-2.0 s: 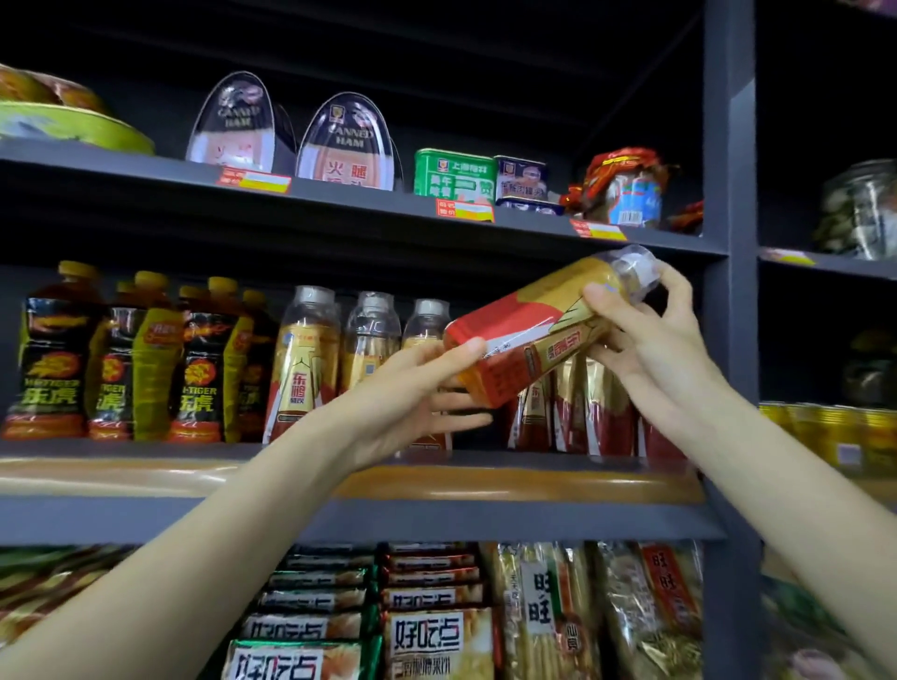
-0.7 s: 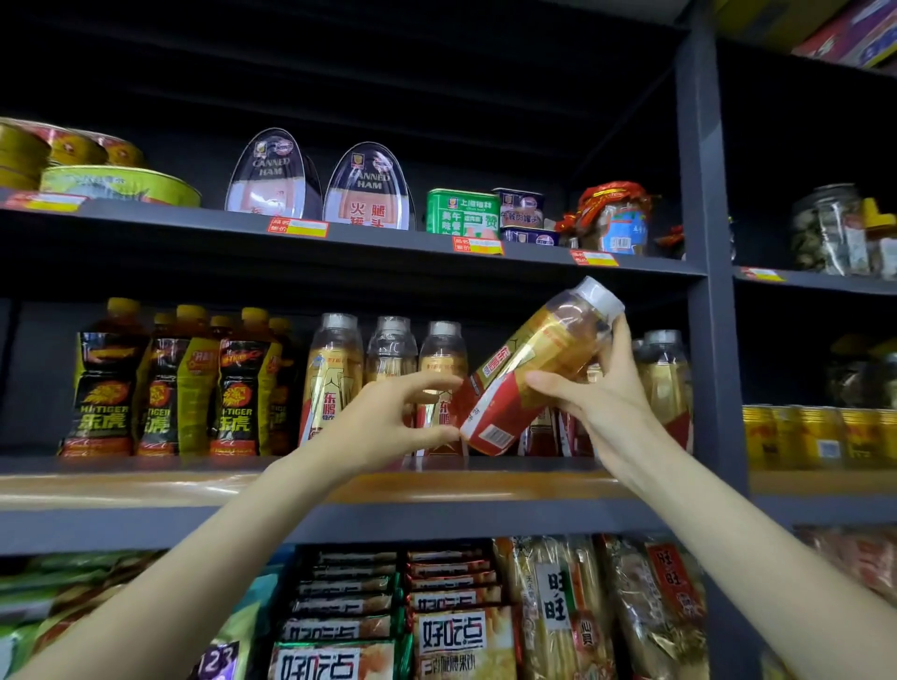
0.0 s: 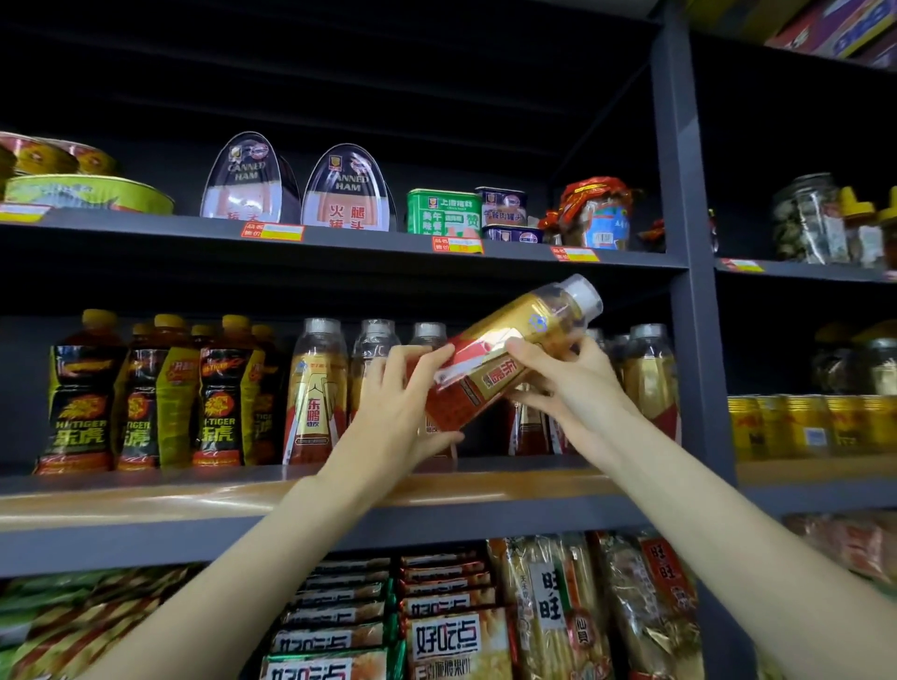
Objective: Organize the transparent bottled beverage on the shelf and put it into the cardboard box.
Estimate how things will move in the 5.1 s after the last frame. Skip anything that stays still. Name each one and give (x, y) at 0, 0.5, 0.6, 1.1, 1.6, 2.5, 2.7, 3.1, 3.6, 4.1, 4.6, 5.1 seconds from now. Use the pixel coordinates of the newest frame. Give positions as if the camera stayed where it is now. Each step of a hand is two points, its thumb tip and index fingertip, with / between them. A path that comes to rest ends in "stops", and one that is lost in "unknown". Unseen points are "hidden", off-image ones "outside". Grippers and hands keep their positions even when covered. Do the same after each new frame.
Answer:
clear drink bottle with gold-red label: (507, 353) (559, 388) (561, 390) (550, 394) (532, 398) (524, 407) stops
clear drink bottle with gold-red label: (430, 386) (430, 386) (430, 386) (430, 386) (430, 386) (467, 392) (491, 376) (484, 349) (463, 378) (461, 358) (487, 373) (514, 360)
left hand: (454, 435)/(445, 349) (430, 391)/(435, 346) (438, 389)/(443, 345) (469, 397)/(464, 336) (459, 396)/(459, 340) (394, 392)/(395, 334) (416, 355)/(409, 325) (439, 375)/(448, 384) (468, 408)/(439, 297) (481, 390)/(457, 300) (474, 424)/(490, 334) (483, 428)/(483, 355)
right hand: (506, 344)/(533, 321) (538, 388)/(580, 292) (539, 388)/(580, 303) (548, 413)/(533, 318) (515, 402)/(516, 333) (466, 383)/(516, 323) (493, 357)/(549, 304) (515, 321)/(554, 270) (495, 364)/(513, 354) (503, 353)/(540, 345) (502, 346)/(508, 341) (497, 361)/(575, 307)

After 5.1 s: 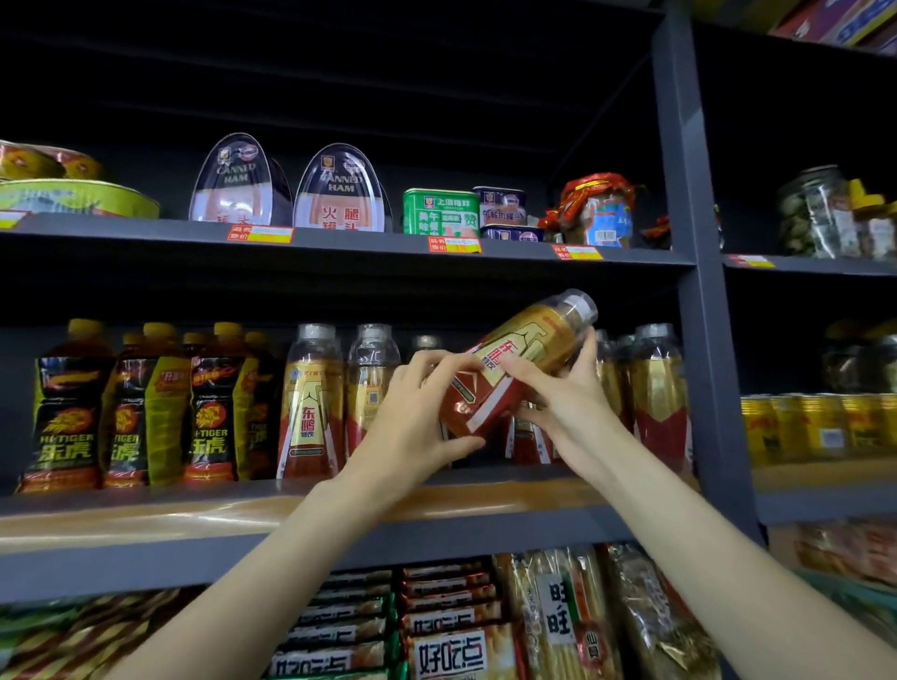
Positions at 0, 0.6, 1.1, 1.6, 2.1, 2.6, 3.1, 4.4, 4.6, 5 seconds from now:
clear drink bottle with gold-red label: (516, 365) (519, 396) (547, 399) (563, 400) (550, 407) stops
clear drink bottle with gold-red label: (428, 367) (428, 367) (428, 367) (428, 367) (428, 367) (427, 401) (501, 359) (488, 363) (460, 361) (483, 365)
left hand: (485, 437)/(483, 359) (424, 394)/(434, 363) (413, 380)/(413, 336) (419, 395)/(417, 348) (400, 386)/(399, 349) (394, 385)/(398, 351) (417, 359)/(419, 334) (416, 400)/(392, 355) (436, 402)/(417, 312) (452, 396)/(434, 349)
right hand: (498, 365)/(578, 307) (491, 427)/(519, 313) (530, 427)/(550, 316) (573, 431)/(546, 324) (501, 412)/(492, 331) (413, 402)/(428, 324) (492, 357)/(529, 258) (523, 350)/(553, 326) (514, 353)/(506, 363) (523, 337)/(551, 316)

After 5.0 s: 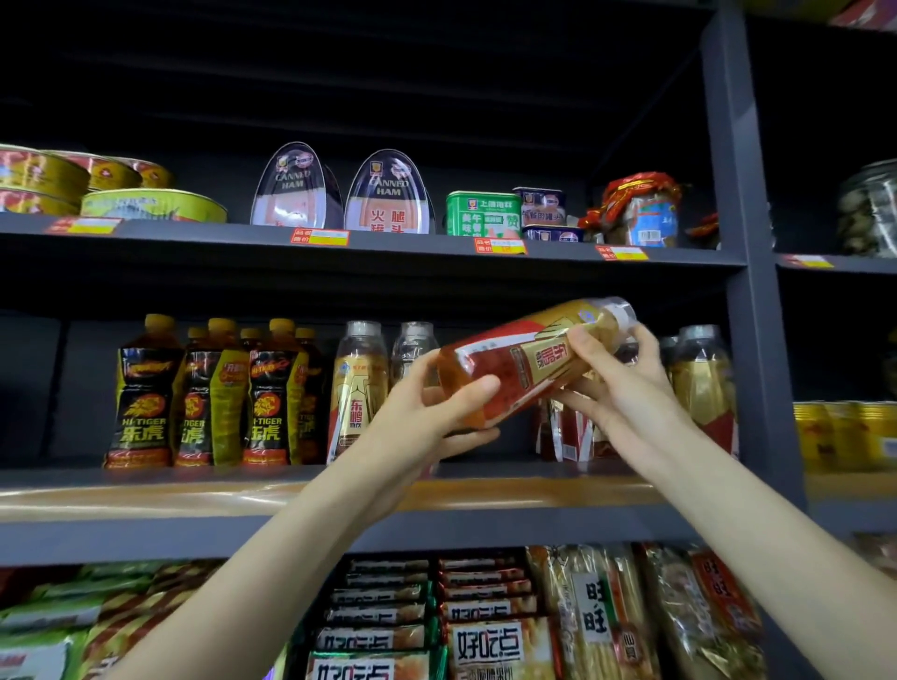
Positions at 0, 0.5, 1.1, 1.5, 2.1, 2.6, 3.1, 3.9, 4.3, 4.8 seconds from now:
clear drink bottle with gold-red label: (533, 362) (521, 376) (544, 347) (552, 368) (540, 352) (513, 395) stops
dented clear bottle with gold-red label: (415, 379) (415, 379) (415, 379) (415, 379) (415, 379) (415, 379) (415, 379) (410, 397) (461, 387) (705, 364)
left hand: (502, 390)/(481, 346) (520, 427)/(495, 318) (506, 433)/(496, 359) (495, 426)/(498, 374) (507, 423)/(481, 342) (440, 404)/(447, 356) (444, 404)/(428, 325) (388, 375)/(388, 321) (389, 376)/(387, 325) (678, 436)/(641, 350)
right hand: (569, 336)/(595, 316) (561, 354)/(544, 366) (558, 347)/(591, 293) (522, 403)/(572, 299) (526, 362)/(567, 309) (485, 381)/(538, 304) (509, 403)/(496, 314) (395, 394)/(416, 315) (471, 393)/(514, 312) (713, 358)/(784, 261)

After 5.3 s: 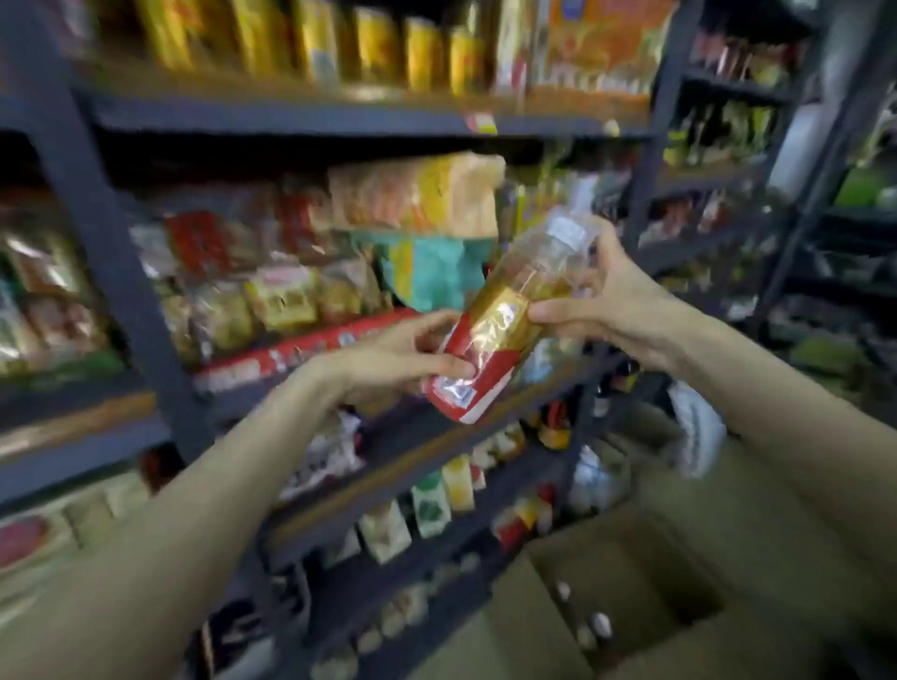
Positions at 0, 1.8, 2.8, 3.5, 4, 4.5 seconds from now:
dented clear bottle with gold-red label: (507, 320) (603, 528) hidden hidden hidden hidden
left hand: (472, 373)/(485, 322) (577, 472)/(576, 472) unknown
right hand: (531, 313)/(545, 215) (602, 484)/(607, 464) outside outside unknown

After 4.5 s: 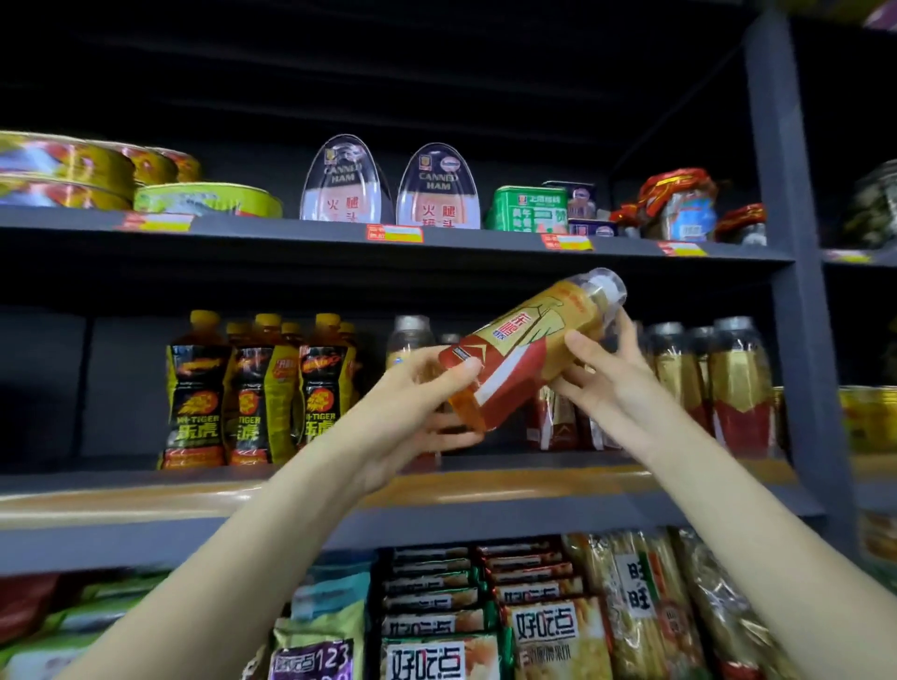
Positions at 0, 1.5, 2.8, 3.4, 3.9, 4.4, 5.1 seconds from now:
clear drink bottle with gold-red label: (533, 351) (522, 356) (543, 391) (560, 392) (567, 400) stops
clear drink bottle with gold-red label: (453, 391) (453, 391) (453, 391) (453, 391) (453, 392) (512, 389) (530, 359)
left hand: (482, 364)/(475, 350) (457, 432)/(475, 370) (436, 378)/(428, 323) (434, 379)/(429, 322) (435, 382)/(430, 326) (432, 384)/(423, 329) (488, 393)/(479, 373)
right hand: (566, 340)/(593, 292) (511, 358)/(578, 287) (538, 392)/(531, 317) (545, 384)/(538, 320) (433, 383)/(444, 325) (496, 386)/(506, 306) (559, 347)/(590, 275)

